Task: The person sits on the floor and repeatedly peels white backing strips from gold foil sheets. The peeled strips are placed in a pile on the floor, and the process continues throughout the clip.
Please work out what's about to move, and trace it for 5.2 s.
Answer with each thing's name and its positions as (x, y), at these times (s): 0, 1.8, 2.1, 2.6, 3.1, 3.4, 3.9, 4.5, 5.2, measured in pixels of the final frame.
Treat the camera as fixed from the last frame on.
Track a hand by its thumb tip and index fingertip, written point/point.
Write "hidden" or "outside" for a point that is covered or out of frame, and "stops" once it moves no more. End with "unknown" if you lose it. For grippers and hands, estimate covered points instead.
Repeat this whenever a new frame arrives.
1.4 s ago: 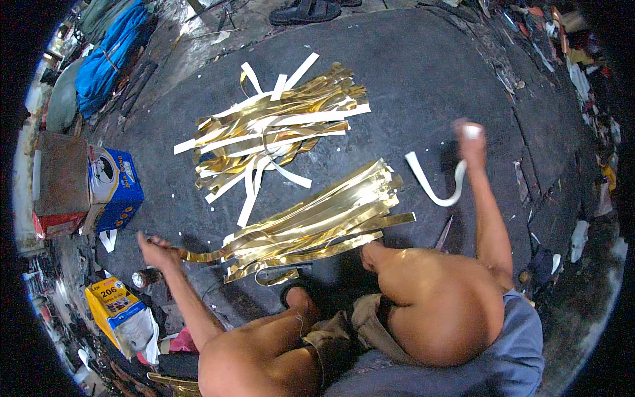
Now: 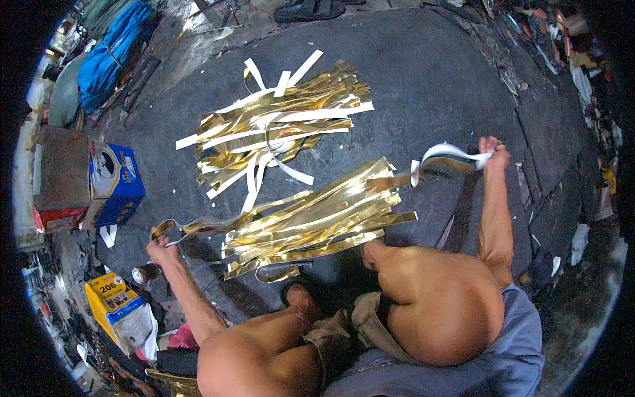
bunch of gold and white strips: (193, 228) (271, 208) (179, 240) (251, 217) (280, 221) (267, 208) (214, 206) (279, 215) (270, 215)
bunch of gold and white strips: (446, 156) (398, 180) (437, 162) (430, 188) (401, 186) (408, 174) (419, 203) (399, 194) (397, 192)
left hand: (153, 230)/(155, 223) (253, 190)/(260, 188) (146, 236)/(147, 230) (310, 206)/(299, 204) (356, 215)/(346, 217) (225, 194)/(231, 190) (166, 202)/(172, 205) (354, 210)/(342, 215) (341, 204)/(334, 215)
right hand: (492, 138)/(490, 135) (412, 148)/(401, 146) (494, 138)/(490, 135) (382, 182)/(382, 175) (347, 204)/(352, 212) (415, 135)/(411, 137) (409, 176)/(407, 164) (362, 192)/(366, 197) (341, 196)/(343, 206)

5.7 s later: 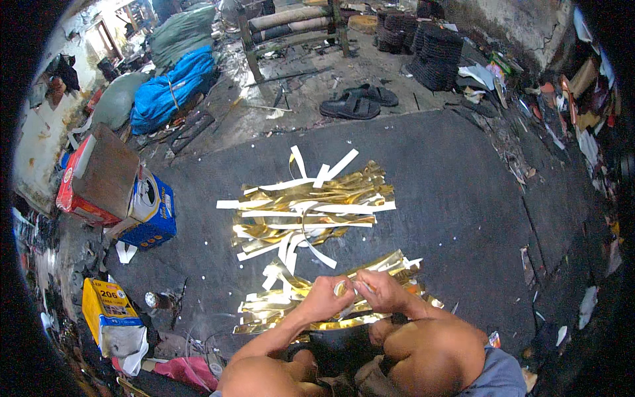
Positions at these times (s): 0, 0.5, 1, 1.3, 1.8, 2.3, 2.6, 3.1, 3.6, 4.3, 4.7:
bunch of gold and white strips: (293, 285) (239, 276) (210, 280) (255, 188) (249, 168) (301, 218) stops
bunch of gold and white strips: (409, 278) (426, 259) (449, 242) (387, 227) hidden hidden hidden hidden hidden hidden hidden
bunch of gold and white strips: hidden hidden hidden hidden hidden hidden hidden hidden hidden (185, 297) (267, 288)
bunch of gold and white strips: hidden hidden hidden hidden hidden hidden hidden (366, 263) (358, 289) (481, 274) (449, 270)
left hand: (350, 290)/(349, 294) (186, 258)/(187, 265) (161, 253)/(166, 260) (235, 186)/(234, 195) (212, 195)/(190, 174) (323, 312)/(320, 309) (335, 308)/(333, 303) (362, 277)/(356, 283) (357, 291)/(353, 302) (160, 275)/(166, 276) (324, 282)/(317, 277)
right hand: (356, 285)/(360, 287) (458, 212)/(456, 213) (499, 181)/(497, 187) (343, 222)/(337, 157) (288, 61)/(280, 66) (398, 261)/(387, 252) (402, 265)/(394, 259) (382, 250)/(378, 257) (362, 286)/(360, 293) (488, 221)/(487, 223) (388, 237)/(389, 230)

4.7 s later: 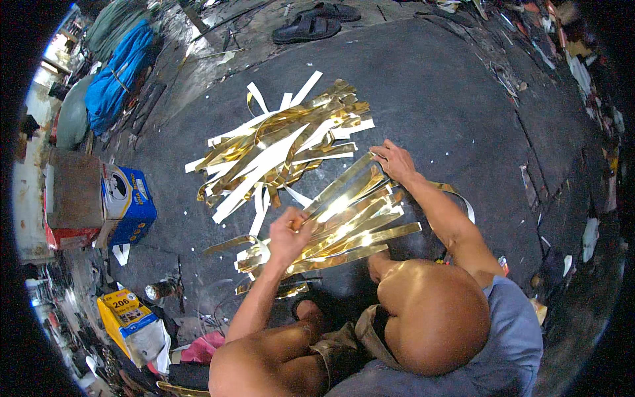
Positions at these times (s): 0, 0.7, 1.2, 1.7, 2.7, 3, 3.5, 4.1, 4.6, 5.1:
bunch of gold and white strips: (253, 241) (264, 248) (284, 244) (267, 242) (210, 272) (256, 228) (281, 241) (240, 243) (251, 232) (268, 243)
bunch of gold and white strips: (449, 191) (399, 172) (381, 211) (392, 208) (439, 207) (421, 224) (403, 212) (440, 198) (429, 213) (420, 211)
left hand: (311, 221)/(303, 217) (330, 216)/(326, 221) (343, 225)/(333, 228) (298, 221)/(299, 232) (175, 230)/(176, 228) (322, 217)/(315, 219) (358, 220)/(353, 229) (181, 238)/(182, 230) (294, 209)/(281, 206) (344, 213)/(339, 222)
right hand: (377, 159)/(376, 151) (378, 160)/(380, 158) (340, 215)/(341, 223) (353, 196)/(351, 202) (421, 165)/(424, 167) (388, 186)/(393, 187) (353, 212)/(359, 212) (466, 158)/(462, 155) (372, 180)/(377, 179) (357, 183)/(362, 189)

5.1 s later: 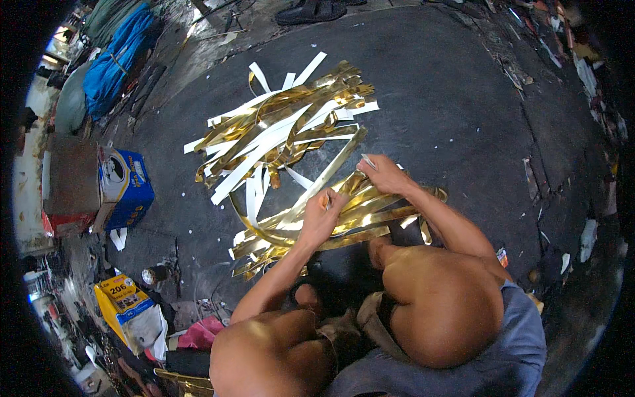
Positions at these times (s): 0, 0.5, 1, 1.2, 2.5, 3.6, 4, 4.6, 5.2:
bunch of gold and white strips: (266, 226) (275, 224) (213, 251) (202, 245) (268, 210) (215, 122) (197, 78) (266, 151) (266, 151)
bunch of gold and white strips: (422, 197) (399, 192) (450, 175) (445, 180) (381, 177) hidden hidden hidden hidden
left hand: (345, 195)/(339, 205) (336, 196)/(330, 204) (150, 260)/(155, 256) (147, 241)/(158, 239) (327, 201)/(325, 207) (181, 125)/(166, 99) (222, 203)/(190, 180) (303, 227)/(297, 212) (334, 198)/(330, 186)
right hand: (358, 166)/(363, 172) (350, 187)/(347, 191) (478, 133)/(475, 131) (447, 116)/(444, 116) (329, 189)/(335, 198) (234, 175)/(212, 112) outside (386, 169)/(380, 165) (384, 139)/(383, 144)

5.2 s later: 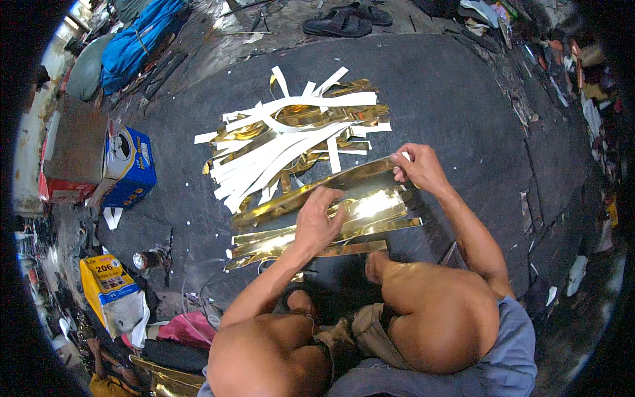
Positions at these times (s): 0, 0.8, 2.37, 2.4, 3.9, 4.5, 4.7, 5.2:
bunch of gold and white strips: hidden hidden (294, 216) (295, 216) (307, 191) (303, 216) (235, 211) (225, 215)
bunch of gold and white strips: (332, 184) (351, 212) (395, 207) (396, 207) (412, 188) (398, 198) (437, 190) (440, 205)
left hand: (342, 208)/(339, 196) (338, 212)/(337, 220) (356, 221)/(347, 226) (354, 220)/(348, 225) (340, 208)/(331, 214) (271, 194)/(277, 195) (172, 203)/(177, 196) (253, 191)/(242, 187)
right hand: (396, 158)/(394, 163) (366, 206)/(357, 207) (353, 208)/(351, 218) (352, 208)/(351, 219) (391, 168)/(389, 169) (369, 169)/(357, 177) (462, 159)/(454, 153) (398, 185)/(400, 175)

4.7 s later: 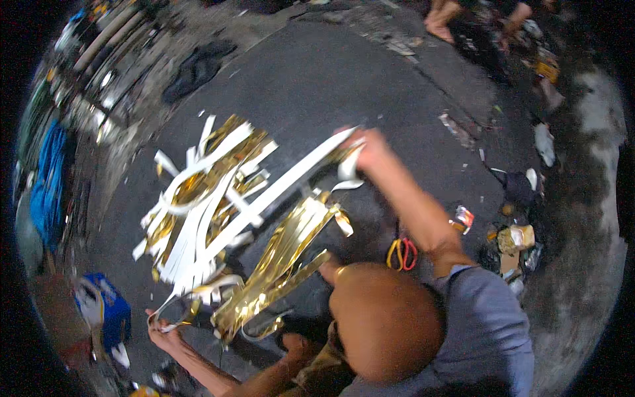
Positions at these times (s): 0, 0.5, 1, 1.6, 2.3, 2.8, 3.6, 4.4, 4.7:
bunch of gold and white strips: (198, 298) (186, 311) (220, 294) (241, 266) (181, 340) (220, 304) (244, 314) (191, 309) (177, 273)
bunch of gold and white strips: (347, 174) (356, 186) (337, 169) (325, 210) (366, 169) (340, 173) (300, 225) (344, 166) (368, 146)
left hand: (149, 322)/(148, 314) (193, 279)/(183, 280) (265, 268)/(259, 275) (253, 265)/(252, 267) (127, 331)/(132, 329) (252, 275)/(247, 280) (274, 255)/(275, 256) (149, 313)/(149, 305) (138, 334)/(130, 331)
right hand: (354, 131)/(343, 130) (307, 195)/(303, 184) (298, 222)/(299, 212) (253, 251)/(259, 262) (348, 133)/(354, 131) (297, 222)/(296, 218) (268, 239)/(276, 241) (353, 119)/(343, 122) (416, 101)/(409, 102)

